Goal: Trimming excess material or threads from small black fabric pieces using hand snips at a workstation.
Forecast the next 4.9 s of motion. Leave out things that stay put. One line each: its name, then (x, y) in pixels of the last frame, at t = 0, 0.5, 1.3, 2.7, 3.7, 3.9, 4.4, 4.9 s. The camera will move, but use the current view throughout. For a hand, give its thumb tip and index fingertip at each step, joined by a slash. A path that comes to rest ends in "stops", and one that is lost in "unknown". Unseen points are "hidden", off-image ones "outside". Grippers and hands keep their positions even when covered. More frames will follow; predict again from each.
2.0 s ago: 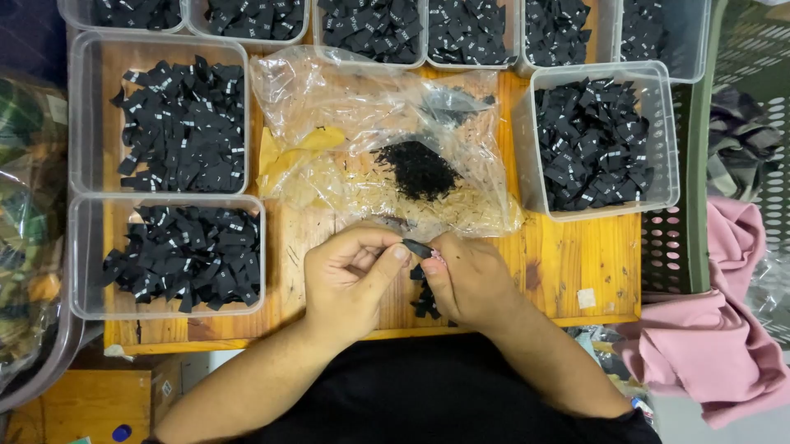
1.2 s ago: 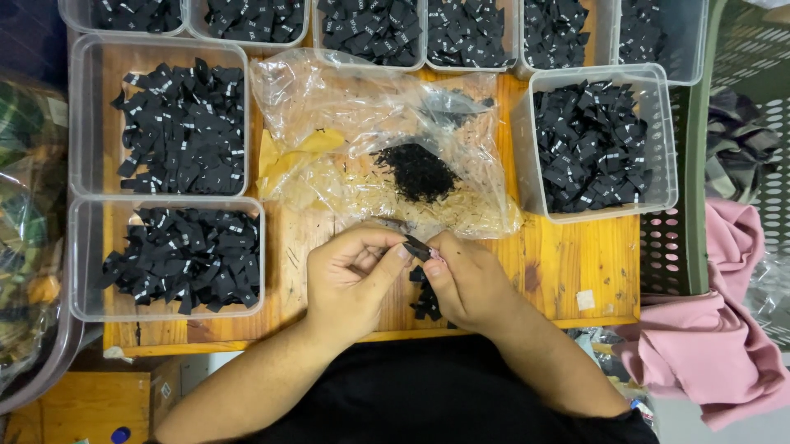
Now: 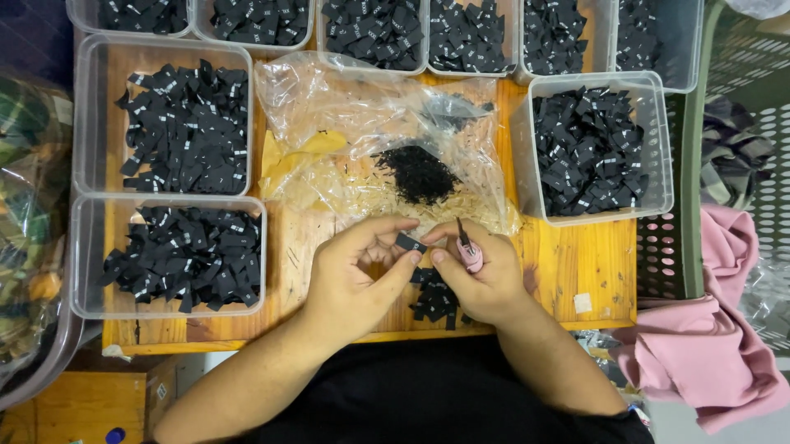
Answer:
pink-handled thread snips: (469, 250) (466, 247) (432, 255) (430, 254) (435, 249) (432, 250) (466, 245) (466, 244)
left hand: (413, 253)/(416, 221) (420, 257)/(422, 240) (403, 242)/(407, 232) (405, 246)/(406, 237) (408, 240)/(410, 232) (408, 240)/(408, 232) (414, 244)/(418, 229) (414, 254)/(411, 205)
right hand: (433, 249)/(424, 237) (429, 246)/(428, 242) (420, 259)/(415, 245) (426, 255)/(425, 260) (438, 249)/(429, 258) (428, 253)/(425, 258) (445, 247)/(440, 232) (431, 245)/(425, 239)

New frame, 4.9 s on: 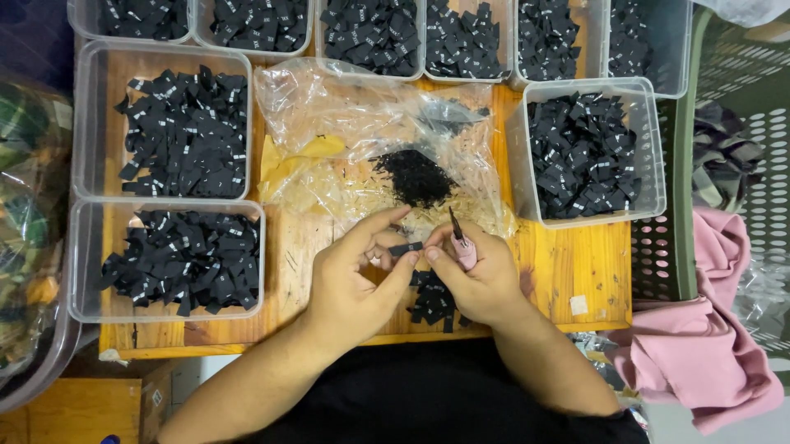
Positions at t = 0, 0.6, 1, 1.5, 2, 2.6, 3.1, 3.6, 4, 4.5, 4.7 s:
pink-handled thread snips: (463, 245) (460, 252) (463, 251) (465, 249) (470, 249) (475, 248) (474, 246) (465, 249) (461, 240) (434, 251) (429, 255)
small black fabric label: (406, 248) (411, 252) (413, 261) (416, 253) (421, 265) (427, 255) (419, 250) (417, 250) (404, 239) stops
left hand: (412, 256)/(409, 207) (410, 260)/(405, 205) (415, 276)/(411, 204) (412, 267)/(407, 200) (423, 280)/(411, 216) (429, 267)/(428, 230) (418, 255)/(419, 251) (420, 254)/(423, 245) (406, 243)/(411, 228) (400, 242)/(408, 232) (397, 244)/(404, 236)
right hand: (428, 247)/(423, 241) (426, 252)/(421, 244) (426, 258)/(424, 254) (428, 253)/(425, 251) (432, 252)/(425, 242) (440, 249)/(435, 247) (435, 246)/(429, 238) (429, 247)/(426, 245) (452, 247)/(435, 249) (431, 253)/(417, 253) (426, 257)/(419, 256)

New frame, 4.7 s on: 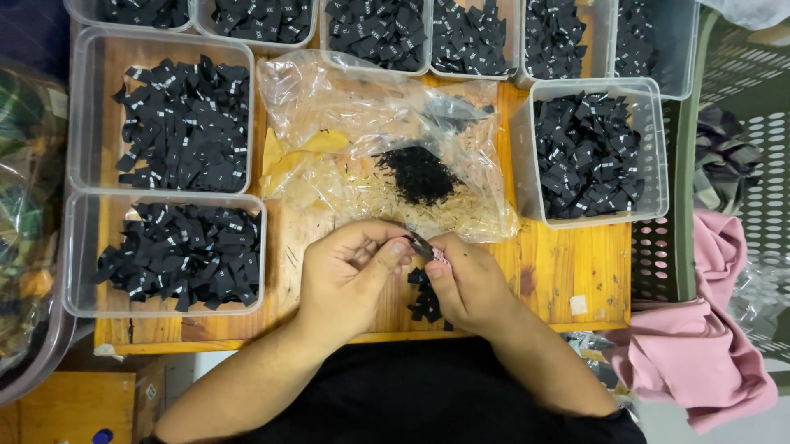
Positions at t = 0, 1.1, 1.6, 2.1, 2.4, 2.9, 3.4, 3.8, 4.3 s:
right hand: (430, 256)/(422, 255) (428, 260)/(424, 263) (429, 261)/(425, 263) (428, 260)/(423, 261) (427, 259)/(424, 260) (429, 258)/(423, 263) (428, 256)/(425, 265) (428, 256)/(428, 263) (442, 245)/(430, 261)

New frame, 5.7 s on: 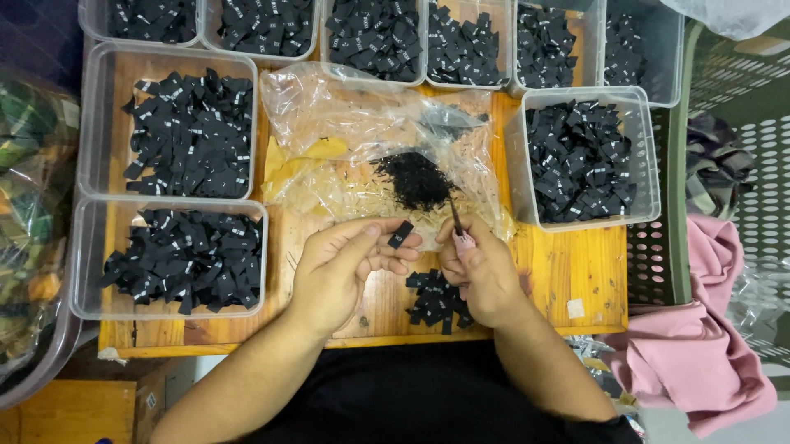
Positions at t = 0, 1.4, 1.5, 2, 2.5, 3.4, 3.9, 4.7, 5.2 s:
pink-handled thread snips: (462, 238) (470, 232) (471, 234) (475, 228) (559, 242) (705, 67) (517, 180) (470, 209) (457, 212)
small black fabric label: (400, 234) (417, 243) (417, 245) (414, 242) (491, 229) hidden hidden hidden hidden
clear plastic bag with trimmings: (384, 158) (384, 158) (384, 158) (384, 158) (384, 158) (384, 158) (384, 158) (380, 134) (382, 144)
left hand: (375, 227)/(403, 221) (406, 255)/(415, 244) (404, 252)/(412, 246) (378, 239)/(407, 245) (417, 251)/(432, 245) (426, 250)/(433, 255) (438, 253)/(446, 254) (453, 222)/(452, 227) (437, 228)/(437, 241)
right hand: (466, 245)/(437, 244) (429, 237)/(428, 235) (430, 240)/(431, 234) (435, 236)/(432, 232) (510, 230)/(518, 222) (709, 61)/(707, 39) (491, 169)/(491, 139) (444, 208)/(448, 163) (453, 208)/(432, 168)

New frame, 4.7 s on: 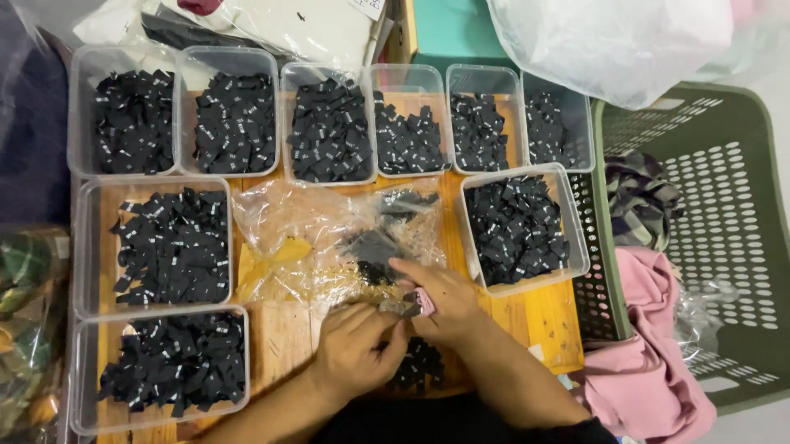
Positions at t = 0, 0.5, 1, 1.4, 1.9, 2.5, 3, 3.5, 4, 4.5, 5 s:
pink-handled thread snips: (418, 302) (409, 303) (404, 286) (402, 283) (418, 290) (415, 290) (423, 292) (414, 292) (423, 309) (420, 324) (438, 320)
clear plastic bag with trimmings: (338, 244) (341, 253) (347, 245) (345, 242) (340, 252) (337, 243) (343, 234) (351, 251) (342, 255) (345, 277) (339, 267)
left hand: (404, 318)/(404, 320) (389, 329)/(392, 335) (373, 320)/(379, 322) (358, 334)/(377, 329) (356, 333)/(374, 330) (356, 319)/(370, 319) (363, 308)/(376, 307) (362, 315)/(374, 317) (361, 330)/(376, 334) (374, 351)/(385, 350) (390, 348)/(400, 350)
right hand: (397, 304)/(396, 264) (405, 300)/(385, 268) (401, 291)/(383, 259) (401, 284)/(381, 253) (405, 281)/(392, 255) (404, 277)/(393, 258) (408, 299)/(406, 253) (407, 294)/(402, 258) (407, 301)/(408, 275) (397, 325)/(399, 287) (425, 293)/(412, 287)

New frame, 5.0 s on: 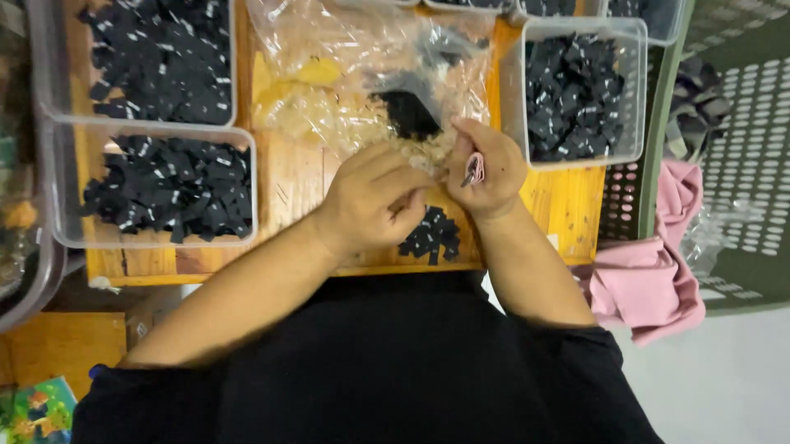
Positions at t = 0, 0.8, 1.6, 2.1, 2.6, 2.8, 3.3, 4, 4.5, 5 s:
pink-handled thread snips: (474, 170) (481, 173) (432, 229) (442, 211) (446, 208) (452, 203) (469, 177) (463, 168) (463, 153) (459, 148)
small black fabric label: hidden hidden hidden hidden (383, 229) (385, 230) (410, 174) (406, 150) (416, 143) (407, 143)
left hand: (422, 184)/(433, 189) (436, 251)/(440, 245) (371, 220)/(382, 201) (374, 219)/(383, 202) (386, 235)/(381, 228) (381, 235)/(382, 232) (402, 163)/(399, 150) (400, 145)/(395, 128) (406, 147)/(415, 143) (404, 148)/(406, 127)
right hand: (464, 136)/(451, 128) (466, 140)/(455, 125) (432, 226)/(424, 196) (430, 217)/(426, 199) (431, 216)/(429, 199) (433, 206)/(427, 191) (427, 177)/(419, 165) (417, 151)/(419, 138) (416, 152)/(410, 136) (418, 146)/(409, 136)

